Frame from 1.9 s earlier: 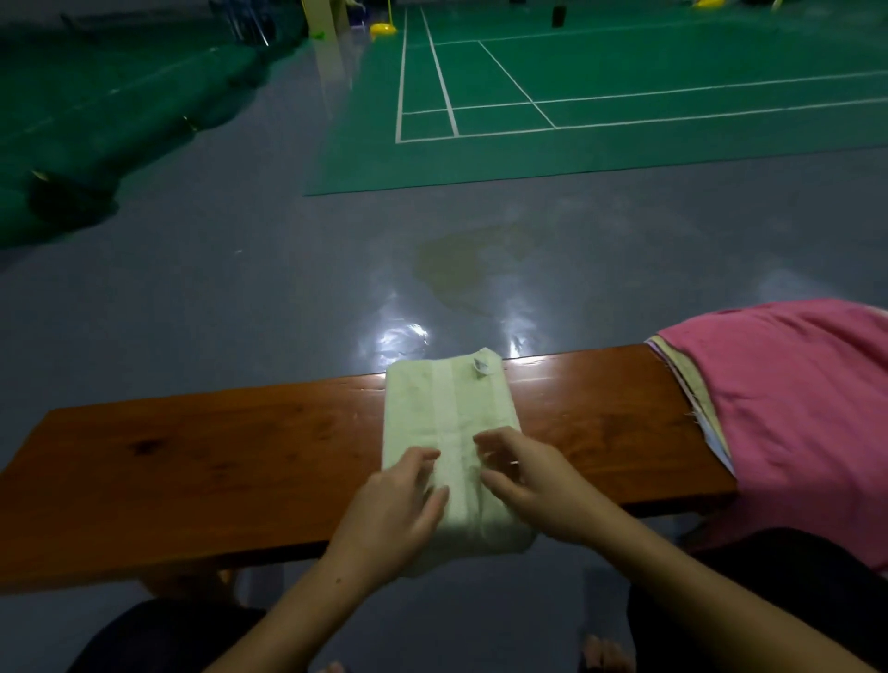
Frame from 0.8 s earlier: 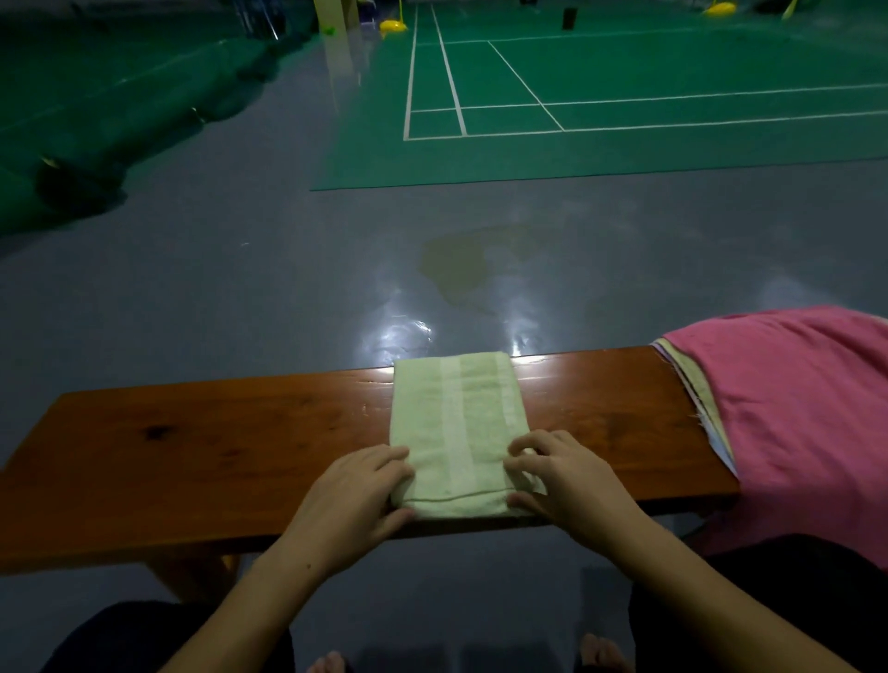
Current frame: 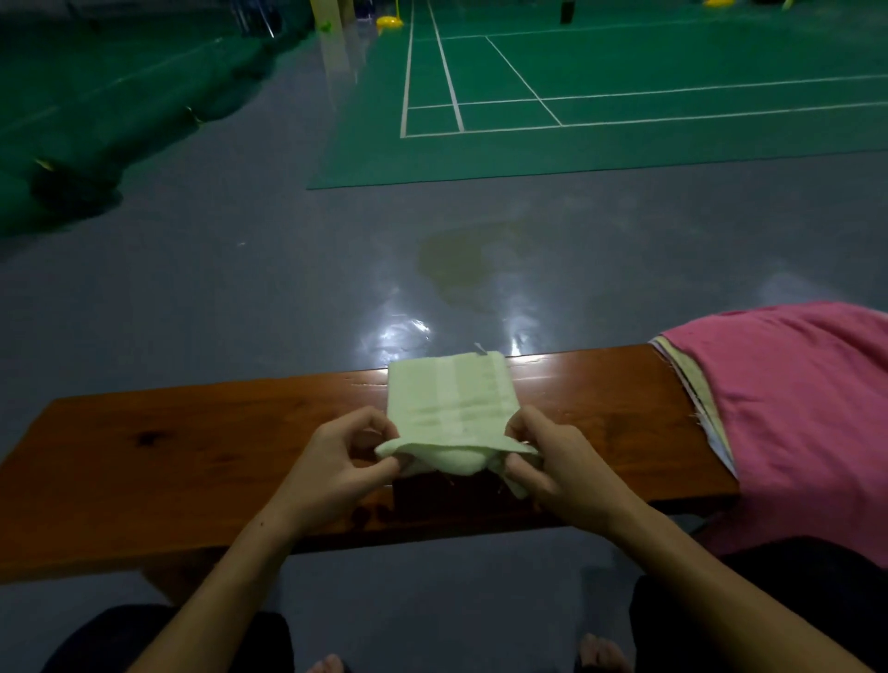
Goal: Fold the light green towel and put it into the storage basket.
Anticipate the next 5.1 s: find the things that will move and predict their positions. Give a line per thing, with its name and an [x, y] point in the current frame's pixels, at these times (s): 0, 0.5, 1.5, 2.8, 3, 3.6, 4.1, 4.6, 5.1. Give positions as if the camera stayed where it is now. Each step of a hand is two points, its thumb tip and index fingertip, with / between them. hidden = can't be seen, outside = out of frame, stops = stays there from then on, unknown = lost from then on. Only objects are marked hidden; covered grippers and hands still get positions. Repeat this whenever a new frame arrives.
light green towel: [452, 419] [470, 471] [470, 447] [470, 434] [465, 421] [466, 422] [467, 455] [464, 451] [460, 466]
left hand: [406, 460]/[395, 448] [413, 482]/[420, 449] [418, 395]/[408, 399] [437, 507]/[436, 456] [413, 495]/[428, 452] [412, 426]/[407, 427] [406, 435]/[385, 444] [455, 461]/[448, 419] [419, 435]/[390, 423]
right hand: [501, 459]/[510, 453] [510, 459]/[507, 468] [506, 391]/[520, 403] [514, 496]/[512, 445] [529, 475]/[511, 437] [520, 428]/[531, 427] [509, 418]/[530, 424] [465, 472]/[466, 426] [489, 461]/[505, 453]

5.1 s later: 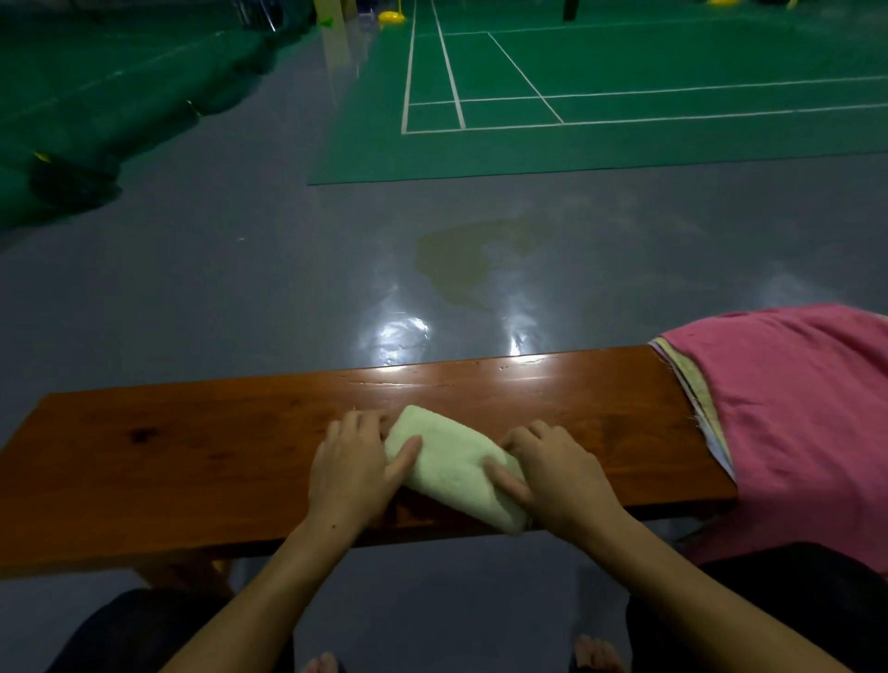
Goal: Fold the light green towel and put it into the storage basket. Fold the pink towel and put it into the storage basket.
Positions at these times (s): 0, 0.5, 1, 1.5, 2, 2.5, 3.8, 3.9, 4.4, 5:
light green towel: [457, 468] [448, 483] [378, 416] [85, 478] outside outside outside outside hidden hidden
left hand: [416, 436]/[387, 422] [422, 426]/[395, 428] [330, 374]/[310, 372] outside outside outside outside outside outside [632, 402]/[635, 417]
right hand: [487, 463]/[502, 454] [447, 458]/[473, 457] [417, 453]/[422, 440] [196, 496]/[204, 473] outside outside outside outside [59, 551]/[85, 540] [753, 431]/[759, 427]

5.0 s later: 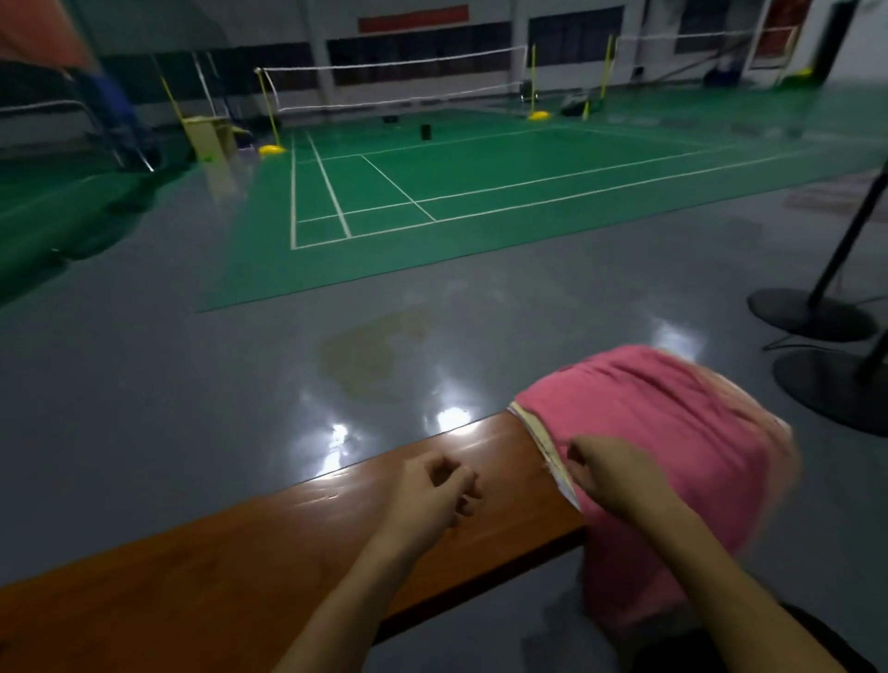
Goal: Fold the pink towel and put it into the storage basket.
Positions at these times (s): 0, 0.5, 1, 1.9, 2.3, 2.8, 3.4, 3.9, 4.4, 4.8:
pink towel: [652, 451] [637, 454] [618, 453] [355, 571] [349, 571] [348, 568] [341, 574] [338, 571] [319, 582] [279, 588]
left hand: [464, 473]/[470, 485] [579, 443]/[568, 462] [544, 421]/[541, 425] [245, 555]/[246, 540] [220, 551]/[215, 541] [312, 559]/[291, 517] [247, 572]/[209, 579] [226, 563]/[206, 567] [200, 571]/[192, 541] [104, 488]/[96, 452]
right hand: [570, 468]/[576, 462] [606, 457]/[618, 457] [556, 443]/[566, 447] [378, 539]/[387, 488] [427, 486]/[437, 447] [396, 552]/[419, 500] [419, 506]/[441, 499] [420, 491]/[419, 491] [421, 478]/[410, 462] [413, 402]/[405, 382]

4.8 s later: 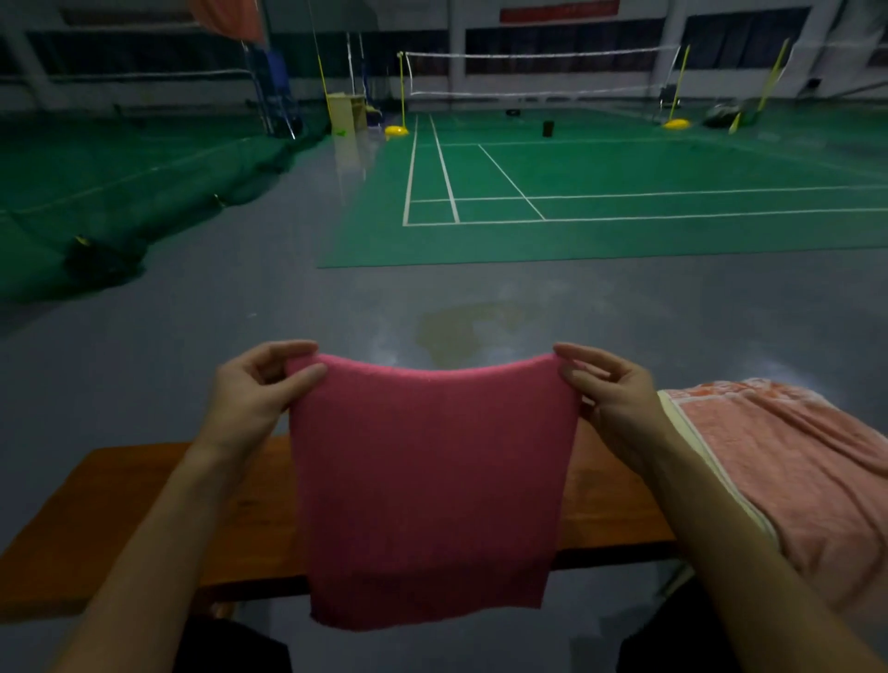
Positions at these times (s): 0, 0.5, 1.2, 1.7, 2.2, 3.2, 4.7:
pink towel: [434, 488] [442, 440] [467, 436] [457, 524] [438, 505] [433, 504] [429, 501]
left hand: [323, 373]/[316, 346] [315, 296]/[301, 271] [311, 325]/[293, 336] [327, 378]/[308, 391] [344, 418]/[336, 426] [378, 459]/[379, 436] [464, 456]/[469, 442]
right hand: [562, 370]/[555, 351] [578, 299]/[579, 276] [640, 307]/[635, 359] [577, 362]/[591, 395] [515, 389]/[520, 407] [472, 452]/[473, 433] [511, 472]/[524, 456]

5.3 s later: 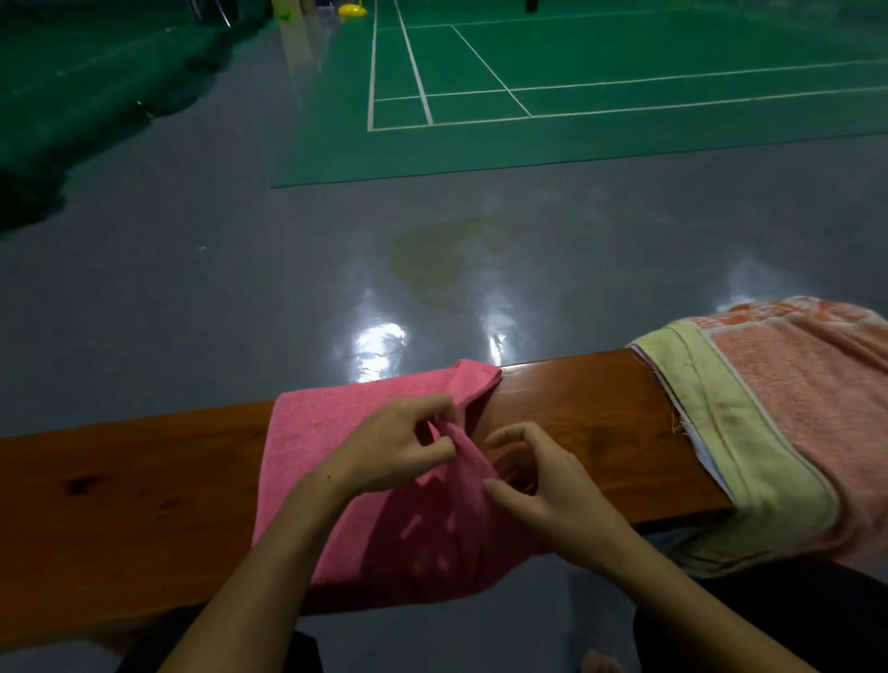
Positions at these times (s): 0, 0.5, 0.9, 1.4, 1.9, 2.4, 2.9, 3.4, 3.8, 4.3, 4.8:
pink towel: [402, 497] [403, 500] [398, 484] [384, 484] [388, 477] [422, 443] [454, 530] [440, 496] [436, 483] [438, 491] [440, 481]
left hand: [449, 444]/[455, 438] [421, 431]/[425, 423] [399, 424]/[400, 410] [355, 420]/[355, 412] [357, 394]/[348, 394] [310, 296]/[306, 274] [321, 342]/[330, 329] [369, 359]/[364, 364] [359, 356]/[364, 341] [403, 500]/[396, 493] [426, 525]/[413, 476]
right hand: [483, 485]/[489, 453] [502, 502]/[504, 493] [474, 410]/[477, 404] [454, 400]/[454, 392] [490, 377]/[490, 365] [507, 282]/[500, 284] [521, 315]/[520, 314] [468, 351]/[478, 353] [480, 351]/[487, 329] [483, 502]/[526, 506] [484, 502]/[480, 463]

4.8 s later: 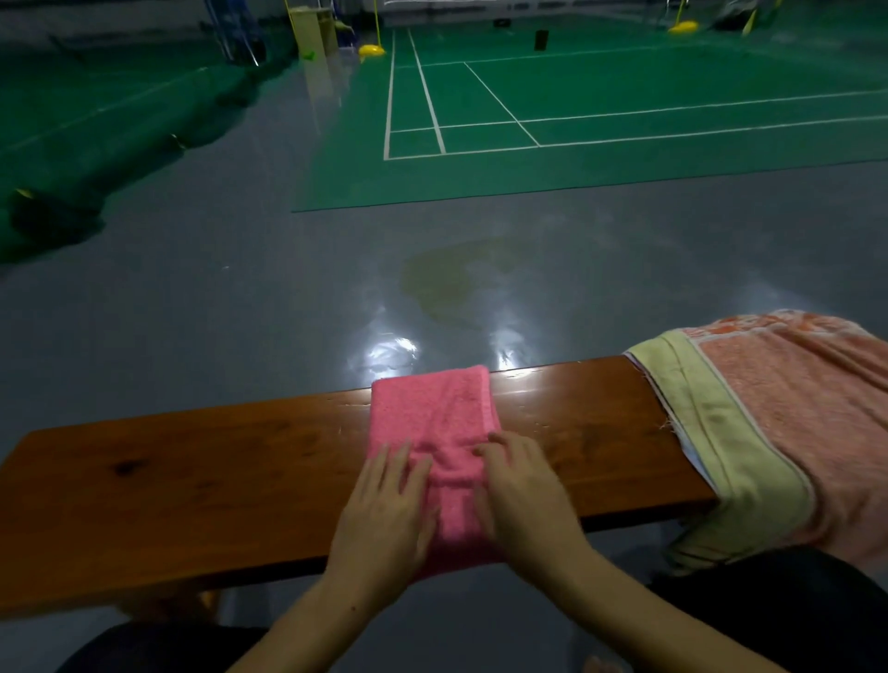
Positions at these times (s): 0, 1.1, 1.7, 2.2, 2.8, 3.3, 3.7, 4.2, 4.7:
pink towel: [444, 469] [441, 463] [439, 435] [433, 427] [450, 468] [448, 457] [443, 454] stops
left hand: [431, 506]/[420, 463] [413, 529]/[406, 496] [401, 489]/[395, 474] [391, 464]/[389, 455] [392, 422]/[401, 419] [392, 404]/[388, 416] [407, 424]/[402, 406] [429, 459]/[410, 414] [411, 520]/[411, 474]
right hand: [483, 485]/[480, 451] [489, 514]/[489, 495] [479, 476]/[488, 462] [481, 446]/[492, 446] [484, 456]/[477, 438] [478, 398]/[498, 406] [450, 433]/[458, 410] [472, 457]/[493, 399] [496, 495]/[477, 444]

